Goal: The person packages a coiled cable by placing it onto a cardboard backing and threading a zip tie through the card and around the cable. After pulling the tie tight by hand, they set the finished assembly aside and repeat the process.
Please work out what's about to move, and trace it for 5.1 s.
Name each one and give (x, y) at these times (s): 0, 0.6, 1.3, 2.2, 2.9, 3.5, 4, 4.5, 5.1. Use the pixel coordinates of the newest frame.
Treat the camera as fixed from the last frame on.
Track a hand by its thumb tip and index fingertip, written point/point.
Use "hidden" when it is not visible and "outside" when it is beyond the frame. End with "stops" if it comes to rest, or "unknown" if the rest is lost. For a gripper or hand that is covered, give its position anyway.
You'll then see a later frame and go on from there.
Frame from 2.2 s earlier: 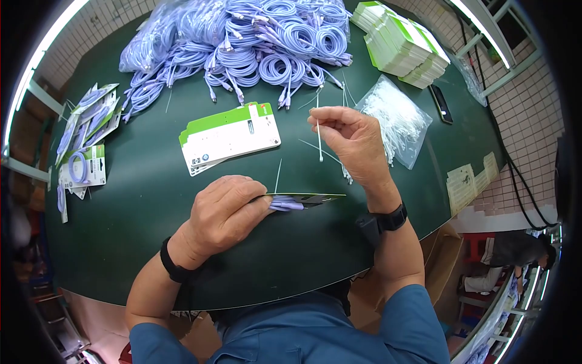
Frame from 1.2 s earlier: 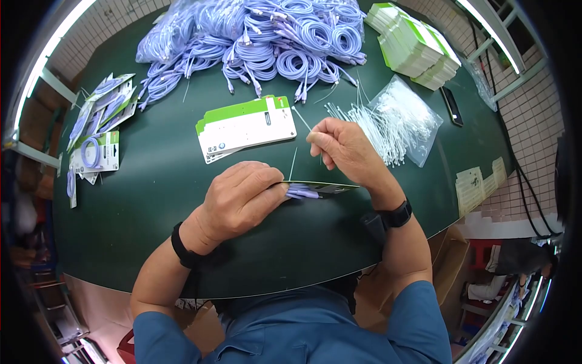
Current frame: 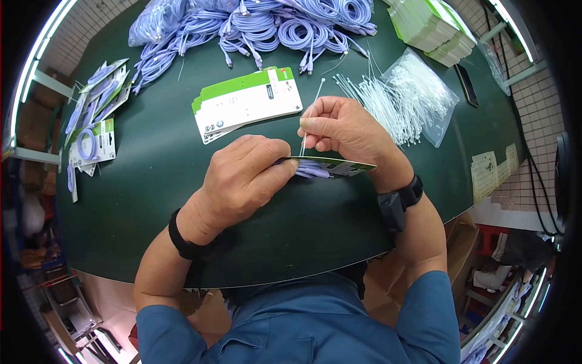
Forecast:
green and white backing card: (320, 165) (319, 165) (320, 164) (306, 168) (290, 172) (290, 174) (292, 174) (293, 178) (289, 180)
coiled lavender cable: (306, 169) (307, 170) (307, 170) (294, 173) (286, 171) (285, 173) (288, 174) stops
white zip tie: (311, 116) (307, 122) (302, 154) hidden (285, 131) (284, 132) (288, 132) (285, 145) (282, 143)
left hand: (285, 167)/(286, 165) (286, 168)/(286, 166) (288, 167)/(289, 165) (278, 161)/(278, 156) (275, 158)/(275, 148) (277, 155)/(281, 145) (278, 158)/(281, 148) (279, 164)/(280, 151) (280, 162)/(278, 152)
right hand: (301, 123)/(304, 123) (299, 132)/(302, 131) (297, 133)/(300, 146) (330, 98)/(328, 105) (300, 155)/(295, 141) (299, 145)/(296, 141) (296, 143)/(296, 133) (290, 146)/(295, 141) (286, 142)/(291, 138)

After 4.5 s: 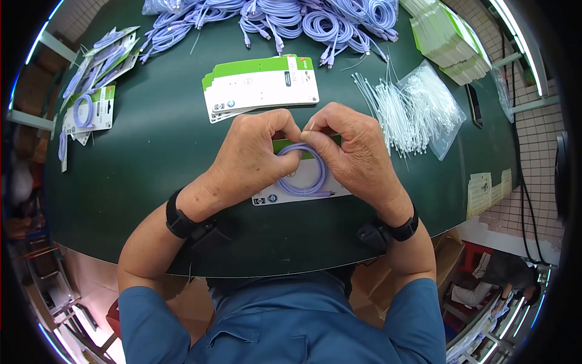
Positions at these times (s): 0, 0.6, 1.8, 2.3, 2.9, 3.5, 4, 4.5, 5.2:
green and white backing card: (305, 170) (302, 171) (308, 180) (308, 182) (301, 178) (300, 172) (300, 163) (298, 163) (297, 167)
white zip tie: (302, 135) (300, 132) (312, 136) (312, 129) (305, 163) (306, 146) (303, 139) (306, 145) (302, 142)
left hand: (291, 154)/(294, 141) (293, 152)/(292, 141) (304, 164)/(302, 154) (301, 162)/(299, 154) (299, 154)/(295, 146) (299, 151)/(299, 142) (289, 140)/(290, 133) (284, 141)/(288, 133) (283, 142)/(288, 136)
right hand: (307, 137)/(313, 132) (304, 132)/(311, 129) (308, 117)/(313, 116) (310, 128)/(310, 121) (311, 157)/(299, 146) (313, 160)/(303, 153) (310, 153)/(314, 151) (316, 164)/(318, 158) (308, 157)/(311, 152)

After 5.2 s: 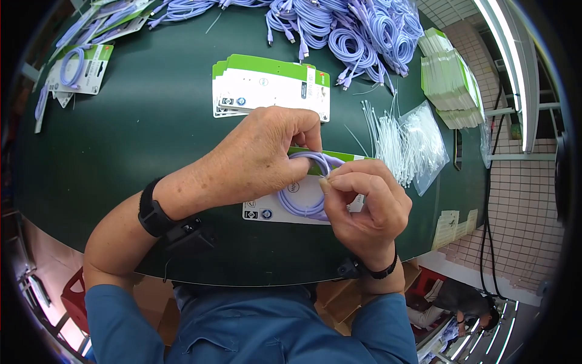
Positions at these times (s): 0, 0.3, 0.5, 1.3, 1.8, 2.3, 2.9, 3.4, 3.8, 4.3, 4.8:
green and white backing card: (307, 188) (309, 188) (309, 187) (310, 186) (310, 187) (317, 193) (335, 200) (342, 224) (338, 222) (362, 208) (329, 196)
coiled lavender cable: (304, 186) (305, 185) (304, 185) (305, 185) (306, 186) (310, 191) (319, 199) (321, 222) (324, 222) (345, 214) (324, 216)
white zip tie: (325, 167) (326, 169) (327, 168) (332, 167) (328, 166) (323, 168) (321, 172) (321, 207) (332, 194) (345, 177) hidden
left hand: (299, 160)/(305, 154) (300, 160)/(306, 154) (297, 160)/(306, 154) (298, 160)/(306, 154) (301, 161)/(308, 154) (306, 170)/(313, 164) (314, 174)/(322, 162) (301, 198)/(321, 197) (304, 208)/(325, 214) (326, 211)/(357, 212) (305, 216)/(324, 213)
right hand: (325, 182)/(335, 182) (324, 184)/(340, 189) (321, 188)/(344, 195) (323, 184)/(352, 193) (321, 181)/(343, 190) (345, 176)/(354, 177) (320, 198)/(319, 171) (326, 208)/(326, 192) (333, 186)/(333, 187) (361, 178)/(362, 179) (336, 180)/(334, 181)

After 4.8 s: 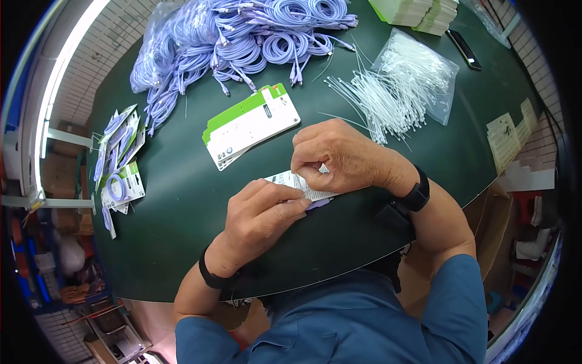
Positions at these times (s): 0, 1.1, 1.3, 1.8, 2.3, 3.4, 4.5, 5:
green and white backing card: (307, 187) (307, 186) (306, 182) (301, 171) (312, 174) (317, 164) (269, 122) (266, 148)
coiled lavender cable: (312, 205) (299, 205) (296, 197) (300, 188) (303, 179) (303, 170) (266, 141) (272, 165)
white zip tie: hidden (294, 169) (294, 165) (292, 160) (300, 157) (304, 150) (242, 135) (244, 134)
left hand: (299, 212)/(303, 204) (290, 206)/(292, 196) (291, 203)/(290, 189) (293, 196)/(290, 186) (296, 185)/(292, 168) (290, 173)/(302, 165) (256, 145)/(230, 112) (268, 149)/(266, 133)
right hand: (309, 170)/(305, 172) (306, 162)/(301, 165) (304, 161)/(299, 163) (298, 156)/(296, 160) (300, 143)/(296, 149) (306, 140)/(303, 148) (285, 136)/(275, 124) (279, 151)/(272, 144)

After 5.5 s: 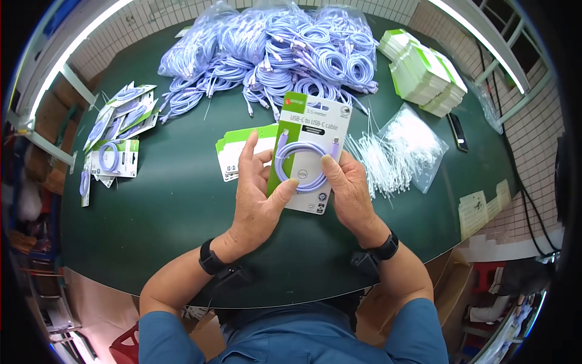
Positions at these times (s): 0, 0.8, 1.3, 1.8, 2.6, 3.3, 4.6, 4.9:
green and white backing card: (307, 153) (294, 191) (295, 182) (280, 164) (287, 183) (260, 147) (268, 161) (273, 167)
coiled lavender cable: (302, 167) (300, 203) (301, 183) (284, 169) hidden hidden hidden hidden
white zip tie: hidden hidden hidden (358, 158) (342, 149) (324, 158) (319, 191) (309, 198)
left hand: (289, 171)/(281, 146) (296, 204)/(295, 154) (285, 177)/(282, 154) (262, 161)/(262, 143) (278, 191)/(274, 165) (269, 171)/(258, 155) (275, 186)/(269, 180) (280, 193)/(277, 187)
right hand: (321, 159)/(308, 151) (308, 197)/(298, 168) (309, 177)/(311, 160) (357, 155)/(362, 154) (342, 150)/(343, 152) (322, 170)/(316, 159) (309, 194)/(306, 185) (304, 197)/(298, 190)

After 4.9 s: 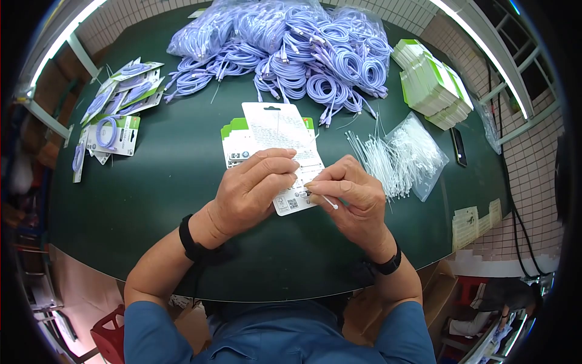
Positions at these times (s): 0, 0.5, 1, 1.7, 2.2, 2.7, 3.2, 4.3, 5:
green and white backing card: (286, 159) (319, 219) (295, 192) (307, 191) (303, 190) (301, 192) (304, 202) (301, 198) (300, 196)
coiled lavender cable: hidden hidden (296, 194) (307, 192) (304, 192) (303, 193) (306, 201) (303, 198) (302, 196)
white zip tie: (320, 195) (322, 198) (304, 189) (314, 201) (308, 207) (304, 201) (321, 172) (311, 189) (311, 189)
left hand: (289, 187)/(289, 180) (323, 225)/(324, 217) (283, 159)/(291, 151) (303, 181)/(303, 158) (295, 177)/(300, 155) (295, 178)/(300, 156) (303, 186)/(304, 162) (302, 184)/(302, 162) (300, 183)/(298, 160)
right hand: (314, 193)/(311, 185) (342, 227)/(335, 217) (314, 192)/(308, 189) (315, 192)/(317, 195) (304, 210)/(314, 216) (301, 214)/(310, 220) (318, 180)/(322, 174) (317, 185)/(318, 183) (315, 183)/(318, 181)

